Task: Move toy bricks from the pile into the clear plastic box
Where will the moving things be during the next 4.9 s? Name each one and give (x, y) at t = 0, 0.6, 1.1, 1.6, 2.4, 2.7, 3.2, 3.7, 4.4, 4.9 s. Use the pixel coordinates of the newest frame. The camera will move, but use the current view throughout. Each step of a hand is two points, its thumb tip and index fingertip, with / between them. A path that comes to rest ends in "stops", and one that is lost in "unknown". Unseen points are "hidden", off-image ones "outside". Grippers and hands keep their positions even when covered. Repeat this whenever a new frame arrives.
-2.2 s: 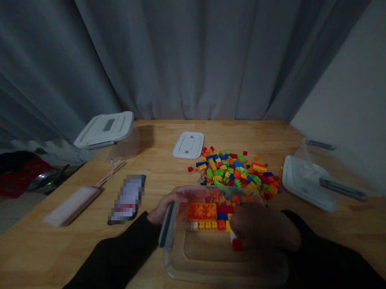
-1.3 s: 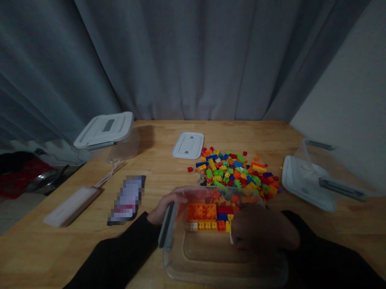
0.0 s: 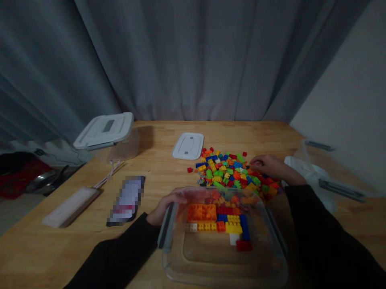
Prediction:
small orange brick: hidden hidden hidden (251, 171) (248, 164) (243, 173) (226, 245) (239, 255) (243, 258) (243, 262)
right hand: (253, 167)/(250, 167) (249, 172)/(248, 173) (249, 172)/(248, 173) (253, 168)/(251, 168) (252, 164)/(248, 163) (248, 174)/(242, 170) (235, 247)/(227, 252) (245, 253)/(237, 260) (247, 249)/(242, 252) (239, 255)/(232, 264)

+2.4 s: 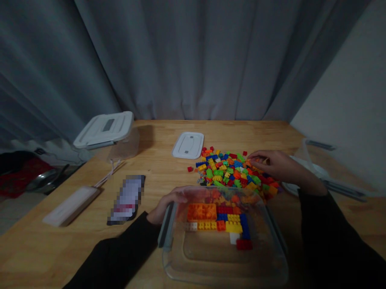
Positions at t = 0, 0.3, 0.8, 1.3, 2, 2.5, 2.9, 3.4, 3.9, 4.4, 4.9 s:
small orange brick: (249, 163) (244, 172) (226, 244) (239, 254) (243, 257) (244, 261) (244, 259) stops
right hand: (252, 163)/(248, 162) (248, 173)/(242, 169) (235, 246)/(227, 251) (246, 252)/(237, 259) (247, 248)/(242, 251) (239, 254)/(232, 263) (242, 246)/(240, 251) (247, 166)/(242, 171) (263, 162)/(260, 164) (266, 165)/(262, 168) (264, 160)/(259, 155)

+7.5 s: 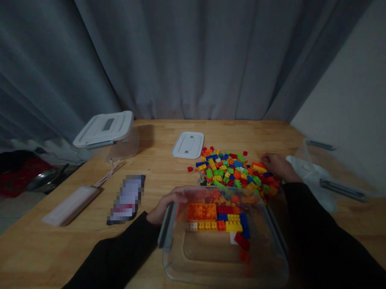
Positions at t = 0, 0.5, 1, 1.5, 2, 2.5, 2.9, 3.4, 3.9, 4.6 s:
small orange brick: hidden hidden hidden (262, 159) (255, 153) (233, 187) (227, 216) (229, 241) (224, 243) (224, 243)
right hand: (264, 160)/(262, 161) (265, 161)/(263, 161) (265, 160)/(263, 161) (266, 159)/(264, 159) (260, 151)/(258, 149) (241, 184)/(235, 181) (226, 220)/(222, 222) (231, 233)/(227, 240) (229, 221)/(225, 221) (246, 202)/(231, 180)

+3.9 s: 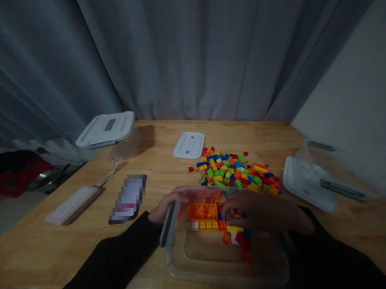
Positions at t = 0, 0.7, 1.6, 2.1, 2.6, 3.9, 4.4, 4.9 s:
small red square brick: (191, 169) (191, 169) (191, 169) (192, 169) (193, 167) (226, 190) (225, 223) (223, 249)
left hand: (184, 202)/(204, 190) (186, 198)/(201, 186) (191, 169)/(192, 166) (189, 170)/(188, 170) (192, 168)/(192, 166) (221, 193)/(224, 185) unknown
right hand: (230, 220)/(226, 220) (247, 202)/(232, 180) unknown

